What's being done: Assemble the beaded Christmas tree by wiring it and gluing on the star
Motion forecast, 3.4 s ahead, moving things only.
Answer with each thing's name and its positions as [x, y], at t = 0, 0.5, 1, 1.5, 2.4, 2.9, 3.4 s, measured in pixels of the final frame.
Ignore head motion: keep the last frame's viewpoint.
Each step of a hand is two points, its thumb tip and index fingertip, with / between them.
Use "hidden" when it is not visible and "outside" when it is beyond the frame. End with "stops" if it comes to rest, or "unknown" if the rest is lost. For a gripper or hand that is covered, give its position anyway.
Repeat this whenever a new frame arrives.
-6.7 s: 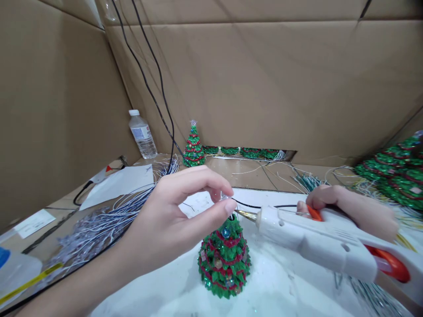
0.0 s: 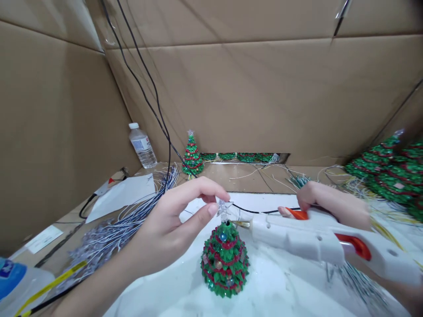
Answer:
white hot glue gun: [319, 239] [292, 203] [280, 194] [276, 192] [275, 190] [274, 187] [278, 184]
right hand: [295, 204]/[311, 217] [280, 207]/[301, 207] [268, 218]/[271, 208] [275, 211]/[282, 208] [283, 208]/[280, 199] [287, 205]/[285, 200] [287, 202]/[283, 196]

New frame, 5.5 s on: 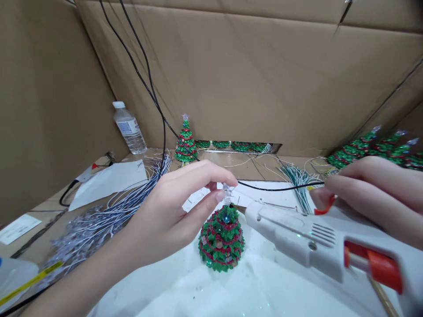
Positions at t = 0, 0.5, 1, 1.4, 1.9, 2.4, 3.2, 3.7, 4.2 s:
white hot glue gun: hidden hidden hidden [330, 178] [280, 202] [260, 221] [274, 236] stops
clear star tree topper: [228, 191] [227, 191] [226, 193] [226, 194] [232, 197] [237, 197] stops
left hand: [220, 192]/[233, 190] [220, 193]/[235, 190] [218, 193]/[235, 194] [219, 194]/[235, 197] [224, 193]/[234, 203] [230, 194]/[239, 202] [240, 196]/[237, 198] [238, 199]/[236, 200] [238, 199]/[239, 198]

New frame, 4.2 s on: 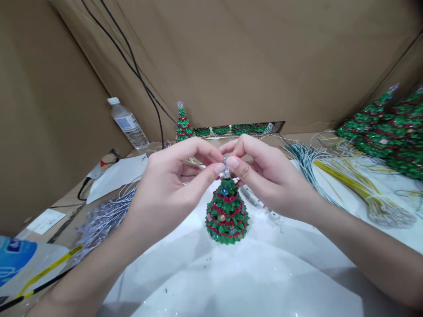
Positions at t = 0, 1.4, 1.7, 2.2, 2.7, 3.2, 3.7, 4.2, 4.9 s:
clear star tree topper: [226, 166] [227, 168] [227, 169] [227, 169] [227, 169] [228, 170] [228, 171] [228, 171] [224, 174]
left hand: [229, 169]/[228, 167] [230, 167]/[226, 174] [229, 168]/[228, 175] [230, 170]/[227, 179] [232, 172]/[226, 183] [236, 175]/[225, 185] [234, 179]/[222, 185] [225, 192]/[228, 173] [233, 201]/[230, 195]
right hand: [225, 164]/[234, 173] [223, 165]/[233, 176] [222, 164]/[234, 177] [222, 168]/[235, 181] [222, 166]/[239, 183] [225, 167]/[242, 184] [226, 172]/[240, 182] [234, 165]/[233, 174] [223, 173]/[238, 184]

